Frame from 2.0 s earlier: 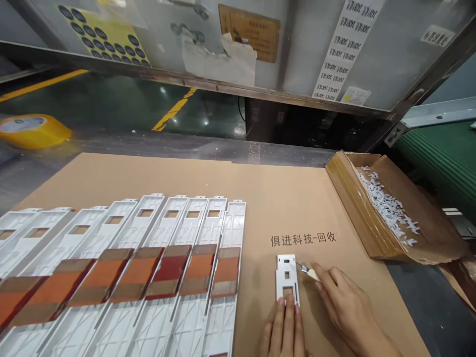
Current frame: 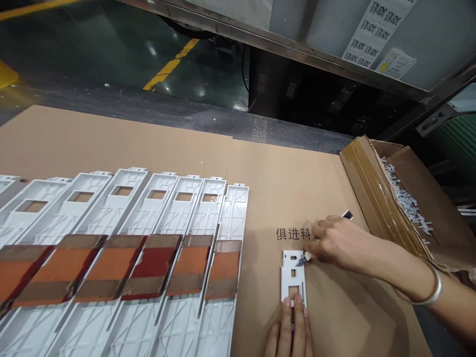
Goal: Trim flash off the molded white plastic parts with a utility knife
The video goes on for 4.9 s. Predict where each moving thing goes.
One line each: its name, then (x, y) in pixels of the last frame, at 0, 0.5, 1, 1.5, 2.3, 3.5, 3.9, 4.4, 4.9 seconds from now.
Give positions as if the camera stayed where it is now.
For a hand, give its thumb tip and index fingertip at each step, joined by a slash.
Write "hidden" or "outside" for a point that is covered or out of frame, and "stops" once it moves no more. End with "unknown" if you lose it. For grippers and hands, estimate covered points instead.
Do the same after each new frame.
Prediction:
utility knife: (324, 241) (293, 226) (314, 291) (323, 293) (320, 280) (321, 277) (321, 277) (320, 275) (329, 245)
left hand: (298, 326)/(304, 309) (299, 333)/(303, 309) (303, 340)/(303, 311) (313, 347)/(304, 310) (312, 347)/(303, 309) (310, 344)/(304, 310) (313, 348)/(304, 310) stops
right hand: (314, 250)/(314, 251) (293, 239)/(297, 250) (313, 278)/(300, 260) (312, 284)/(308, 284) (321, 282)/(315, 278) (323, 279)/(315, 273) (321, 277)/(313, 274) (320, 274)/(314, 272) (312, 254)/(321, 255)

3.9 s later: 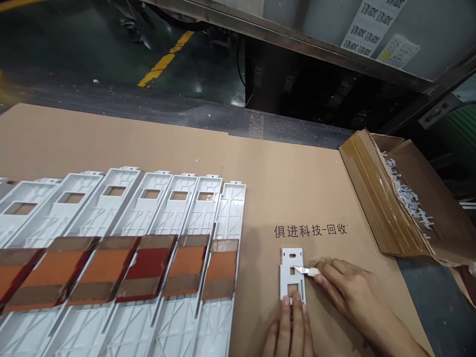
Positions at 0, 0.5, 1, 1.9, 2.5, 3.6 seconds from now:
white plastic strip with a row of cutouts: (293, 300) (293, 301) (293, 302) (293, 306) (291, 301) (358, 353)
utility knife: (320, 274) (319, 272) (329, 242) (348, 284) (315, 302) (470, 329)
left hand: (312, 345)/(303, 307) (315, 343)/(303, 306) (313, 342)/(304, 306) (302, 333)/(305, 307) (308, 342)/(303, 311) outside/(351, 343)
right hand: (320, 275)/(312, 272) (319, 271)/(314, 269) (311, 251)/(320, 252) (342, 287)/(329, 277) (310, 295)/(290, 271) (447, 332)/(424, 303)

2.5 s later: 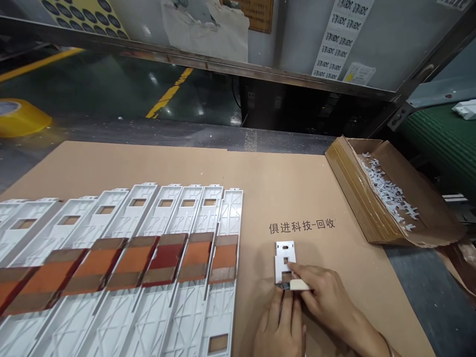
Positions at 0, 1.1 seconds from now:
white plastic strip with a row of cutouts: (286, 288) (336, 316)
utility knife: (305, 285) (439, 295)
left hand: (300, 319)/(297, 296) (319, 353)/(329, 306)
right hand: (301, 280)/(283, 261) (419, 300)/(404, 280)

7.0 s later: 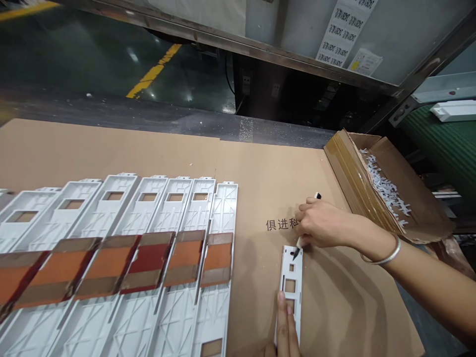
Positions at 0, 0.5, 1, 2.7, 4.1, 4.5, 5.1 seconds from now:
utility knife: (306, 227) (319, 250) (333, 270) (349, 286) stops
long white plastic panel with one square hole: (461, 110) (461, 110) (461, 110) (461, 110) outside (414, 84) (282, 298)
right hand: (301, 236)/(309, 238) (315, 253)/(309, 245) (333, 276)/(331, 256) unknown

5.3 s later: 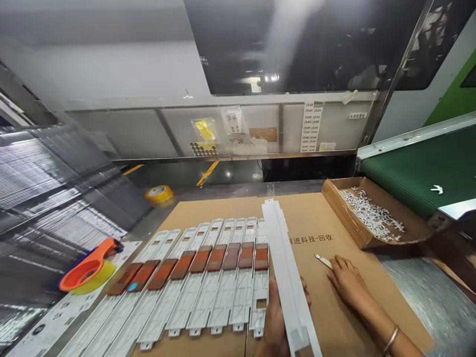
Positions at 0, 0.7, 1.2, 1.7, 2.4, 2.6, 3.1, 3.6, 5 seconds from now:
utility knife: (332, 267) outside outside outside outside outside outside (340, 339) (351, 339)
long white plastic panel with one square hole: (288, 278) (278, 290) (265, 281) (263, 281) (263, 281) (263, 280) (262, 272) (248, 268) (248, 272)
left hand: (274, 275)/(301, 283) (261, 270)/(288, 276) (254, 262)/(266, 262) (252, 263)/(261, 268) (253, 263)/(261, 269) (253, 262)/(261, 269) (250, 260)/(267, 250) (273, 276)/(260, 266) (267, 271)/(260, 271)
right hand: (331, 268)/(330, 264) outside outside outside outside outside outside (339, 349)/(333, 322) (341, 339)/(332, 322)

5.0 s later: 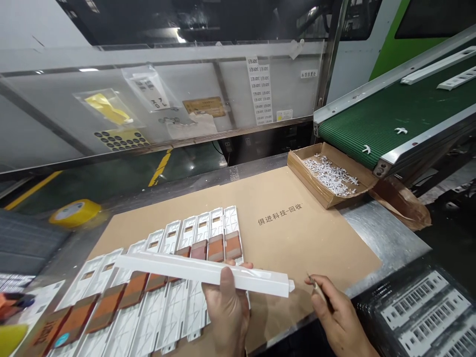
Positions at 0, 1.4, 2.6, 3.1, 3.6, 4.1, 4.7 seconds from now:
utility knife: (320, 293) (341, 271) (293, 310) (291, 310) (289, 330) (308, 296) (299, 288)
long white plastic panel with one square hole: (207, 272) (200, 273) (228, 249) (231, 247) (230, 242) (220, 248) (205, 254)
left hand: (225, 265)/(223, 265) (188, 305)/(233, 265) (244, 257)/(239, 248) (247, 256)/(241, 247) (243, 253)/(240, 240) (235, 251)/(223, 241) (247, 257)/(221, 249)
right hand: (312, 295)/(304, 283) (319, 264)/(311, 255) (289, 307)/(297, 326) (285, 306)/(296, 329) (283, 322)/(298, 345) (304, 301)/(293, 297) (301, 293)/(292, 280)

